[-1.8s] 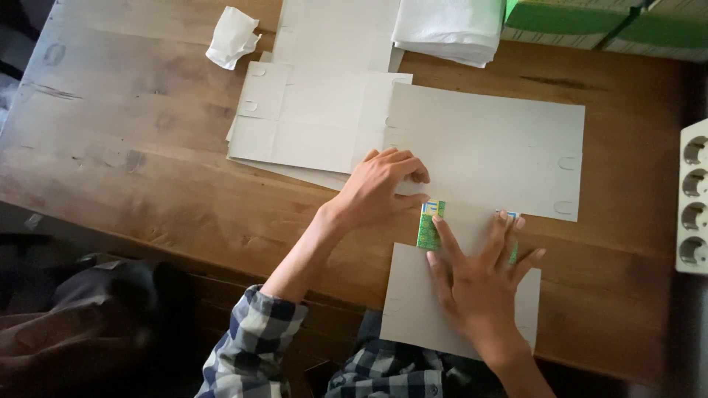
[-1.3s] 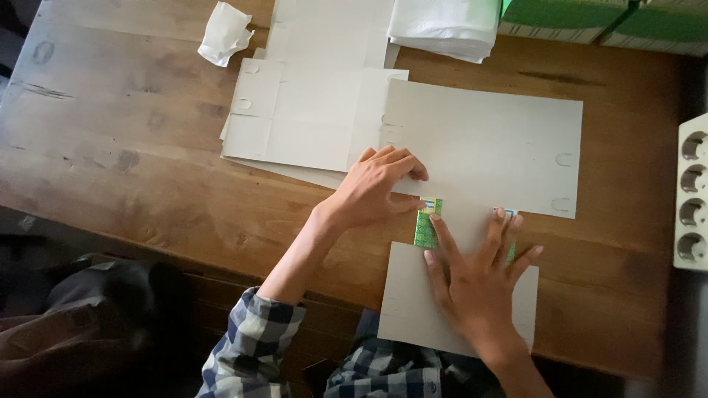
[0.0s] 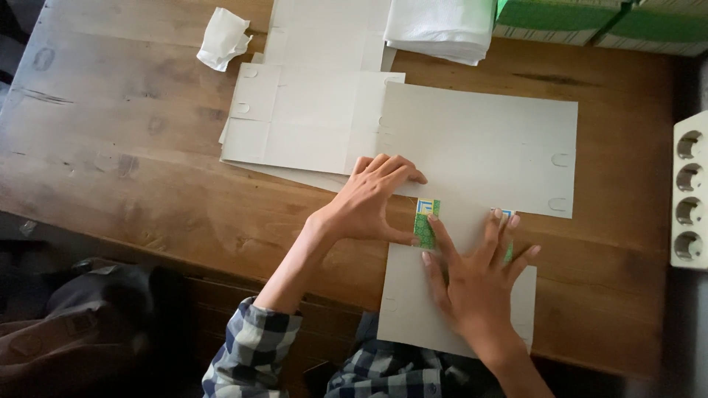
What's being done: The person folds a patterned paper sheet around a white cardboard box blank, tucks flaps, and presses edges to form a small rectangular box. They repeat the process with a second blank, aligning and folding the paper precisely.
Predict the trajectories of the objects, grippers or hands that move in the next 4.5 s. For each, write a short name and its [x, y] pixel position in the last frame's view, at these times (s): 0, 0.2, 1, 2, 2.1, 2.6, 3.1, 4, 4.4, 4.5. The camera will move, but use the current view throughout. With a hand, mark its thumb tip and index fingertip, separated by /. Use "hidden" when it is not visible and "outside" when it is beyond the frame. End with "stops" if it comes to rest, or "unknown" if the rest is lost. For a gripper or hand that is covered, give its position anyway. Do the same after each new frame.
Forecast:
left hand: [420, 238]/[421, 186] [420, 225]/[420, 186] [419, 207]/[420, 185] [420, 235]/[426, 202] [417, 236]/[425, 207] [418, 248]/[418, 221] [420, 272]/[415, 243] [422, 223]/[424, 194] [426, 240]/[420, 210] [424, 250]/[418, 226]

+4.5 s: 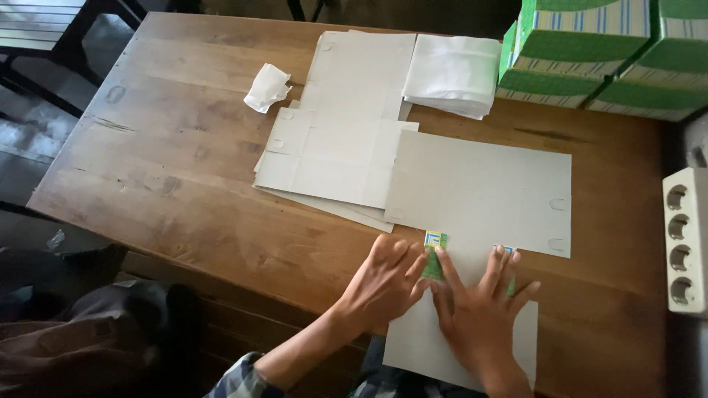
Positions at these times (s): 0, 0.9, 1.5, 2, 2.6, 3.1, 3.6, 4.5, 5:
green patterned cardboard box blank: [468, 252] [470, 256] [485, 266] [532, 237] [469, 271] [473, 268] [463, 271] stops
left hand: [430, 277]/[425, 254] [415, 258]/[460, 244] [408, 248]/[428, 241] [436, 249]/[423, 242] [428, 261]/[428, 231] [497, 306]/[502, 259] [498, 305]/[504, 258] [504, 288]/[502, 257] [499, 284]/[503, 259]
right hand: [432, 287]/[440, 251] [505, 288]/[484, 256] [572, 288]/[558, 274] [612, 277]/[634, 284] [518, 274]/[523, 281] [523, 271]/[529, 271] [511, 280]/[507, 253] [508, 279]/[514, 257] [508, 249]/[532, 246]

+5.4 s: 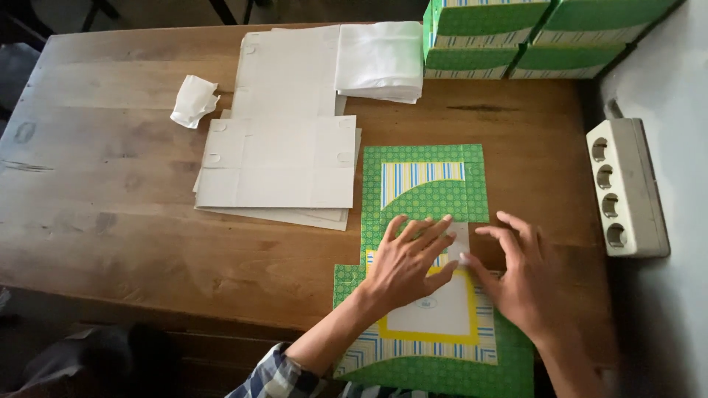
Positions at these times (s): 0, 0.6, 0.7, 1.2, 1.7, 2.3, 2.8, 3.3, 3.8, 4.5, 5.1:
left hand: [457, 264]/[454, 232] [457, 265]/[454, 236] [457, 265]/[456, 236] [458, 267]/[455, 240] [433, 281]/[425, 235] [405, 281]/[359, 237] [406, 290]/[359, 254] [401, 289]/[361, 251] [395, 294]/[349, 230] [381, 251]/[373, 249] [390, 265]/[375, 235]
right hand: [462, 260]/[481, 232] [470, 246]/[488, 218] [466, 238]/[488, 209] [468, 234]/[485, 206] [468, 257]/[466, 227] [410, 279]/[401, 242] [411, 281]/[397, 246] [411, 282]/[401, 249] [401, 288]/[393, 253] [398, 292]/[388, 256] [398, 295]/[388, 256]

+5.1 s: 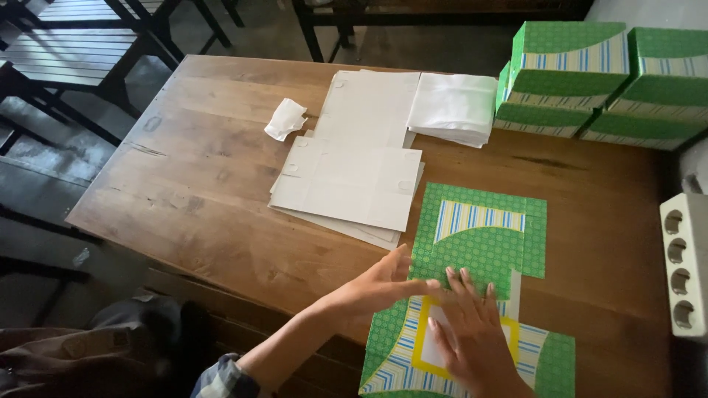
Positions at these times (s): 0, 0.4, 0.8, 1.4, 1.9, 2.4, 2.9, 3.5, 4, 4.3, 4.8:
left hand: [436, 283]/[423, 258] [436, 282]/[397, 235] [434, 267]/[403, 220] [426, 269]/[443, 241] [427, 270]/[414, 236] [428, 288]/[423, 254] [431, 298]/[432, 257] [434, 288]/[430, 256] [443, 299]/[454, 277] [442, 302]/[452, 283] [441, 290]/[434, 260]
right hand: [433, 324]/[431, 282] [434, 322]/[432, 279] [437, 320]/[437, 286] [442, 322]/[442, 286] [440, 319]/[434, 280] [435, 317]/[432, 279] [443, 318]/[433, 278] [441, 316]/[437, 279] [460, 305]/[460, 266] [456, 307]/[452, 270] [440, 301]/[446, 266]

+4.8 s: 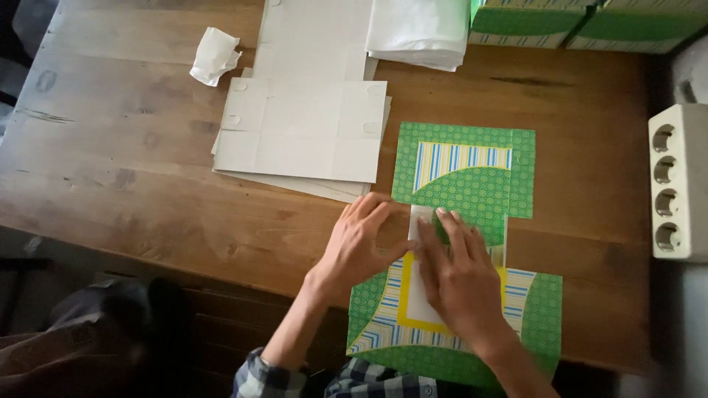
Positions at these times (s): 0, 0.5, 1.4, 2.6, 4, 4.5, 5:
left hand: [416, 243]/[406, 211] [413, 207]/[398, 197] [412, 252]/[404, 202] [411, 210]/[404, 199] [406, 224]/[402, 190] [410, 226]/[404, 189] [440, 259]/[406, 217]
right hand: [416, 255]/[421, 216] [420, 256]/[422, 218] [420, 257]/[422, 221] [423, 257]/[426, 221] [423, 259]/[427, 221] [423, 259]/[428, 221] [447, 254]/[448, 220]

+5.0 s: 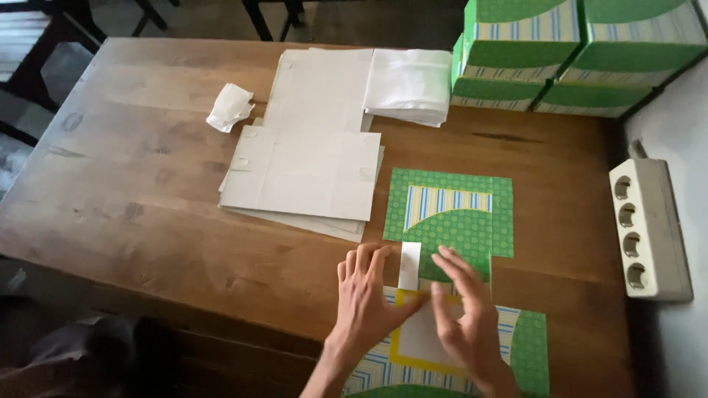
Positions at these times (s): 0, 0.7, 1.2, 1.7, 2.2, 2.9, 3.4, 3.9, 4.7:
green patterned cardboard box blank: [445, 271] [443, 268] [448, 202] [475, 261] [427, 286] [435, 290] [435, 292] [435, 292] [430, 286]
left hand: [428, 293]/[396, 252] [396, 268]/[401, 256] [390, 199]/[392, 176] [369, 260]/[388, 277] [374, 287]/[397, 285] [416, 309]/[423, 257] [474, 317]/[463, 270] [475, 317]/[467, 252] [474, 319]/[469, 247]
right hand: [434, 288]/[435, 255] [520, 274]/[517, 269] [530, 213]/[533, 200] [597, 238]/[575, 257] [475, 307]/[456, 309] [523, 279]/[524, 253] [530, 274]/[530, 252] [519, 266]/[516, 242] [484, 282]/[473, 248]

